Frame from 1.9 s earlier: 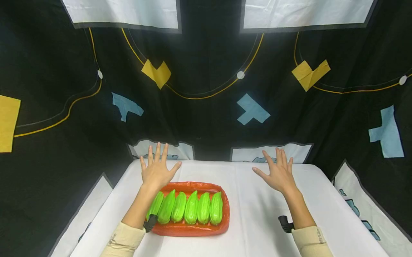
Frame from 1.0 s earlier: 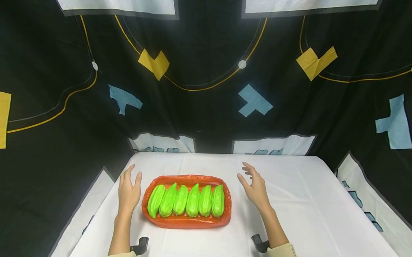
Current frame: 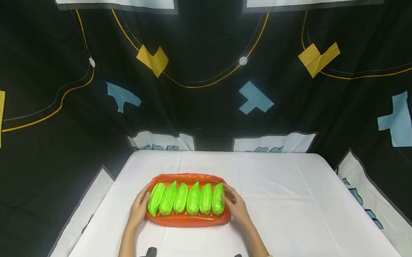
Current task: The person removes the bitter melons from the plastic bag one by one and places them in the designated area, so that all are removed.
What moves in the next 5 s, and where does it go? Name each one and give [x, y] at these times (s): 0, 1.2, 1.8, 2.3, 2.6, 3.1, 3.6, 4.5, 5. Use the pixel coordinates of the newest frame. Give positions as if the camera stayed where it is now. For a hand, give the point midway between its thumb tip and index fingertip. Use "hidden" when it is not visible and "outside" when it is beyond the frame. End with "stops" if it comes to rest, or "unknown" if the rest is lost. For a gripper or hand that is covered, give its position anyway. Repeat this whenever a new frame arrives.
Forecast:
green bitter melon: [218, 199] [218, 199] [222, 195] [235, 184] [243, 179] [245, 182] [243, 187] stops
right hand: [217, 189] [212, 196] [219, 192] [233, 183] [240, 178] [240, 180] [237, 184] [240, 182] [242, 177]

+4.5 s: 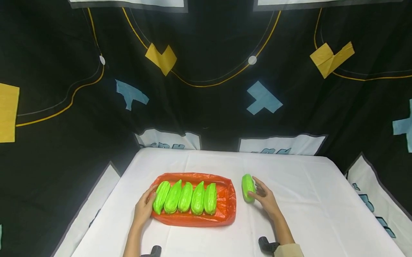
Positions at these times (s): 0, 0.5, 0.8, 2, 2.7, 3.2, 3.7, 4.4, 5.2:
green bitter melon: [210, 198] [210, 198] [210, 198] [210, 198] [210, 199] [211, 200] [214, 197] [235, 181] [264, 182]
right hand: [246, 183] [248, 178] [234, 179] [207, 192] [206, 195] [207, 195] [210, 193] [231, 179] [259, 179]

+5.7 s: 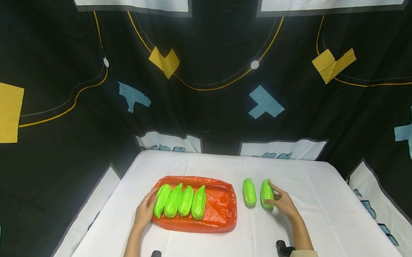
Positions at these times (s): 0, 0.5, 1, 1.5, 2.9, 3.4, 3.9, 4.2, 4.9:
green bitter melon: [199, 203] [199, 203] [199, 203] [199, 203] [199, 203] [199, 204] [198, 204] [199, 204] [209, 203]
right hand: [260, 190] [260, 190] [260, 189] [262, 183] [203, 189] [195, 196] [193, 199] [193, 200] [203, 199]

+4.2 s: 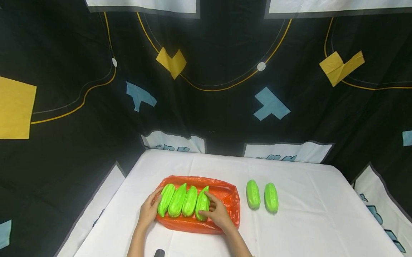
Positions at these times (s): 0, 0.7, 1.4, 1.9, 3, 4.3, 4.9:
green bitter melon: [203, 204] [213, 204] [236, 191] [263, 182] [289, 197] stops
right hand: [197, 200] [207, 199] [232, 188] [258, 179] [283, 192] [283, 192] [287, 191]

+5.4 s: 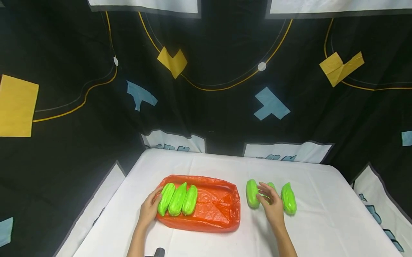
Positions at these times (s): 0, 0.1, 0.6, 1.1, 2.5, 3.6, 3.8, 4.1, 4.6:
green bitter melon: [190, 200] [190, 200] [190, 200] [190, 200] [190, 200] [214, 197] [225, 201] [245, 209] [255, 227]
right hand: [253, 187] [245, 187] [215, 186] [196, 190] [186, 196] [212, 194] [224, 197] [243, 206] [251, 221]

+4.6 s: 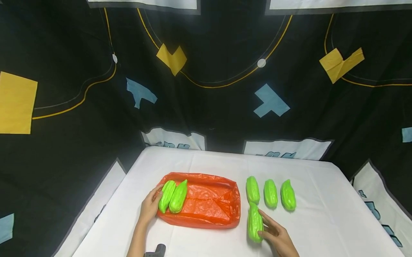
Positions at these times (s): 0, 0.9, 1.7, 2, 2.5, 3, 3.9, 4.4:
green bitter melon: [255, 223] [254, 227] [247, 227] stops
right hand: [251, 218] [250, 221] [257, 216] [254, 206] [220, 176] [182, 180] [174, 192] [179, 195]

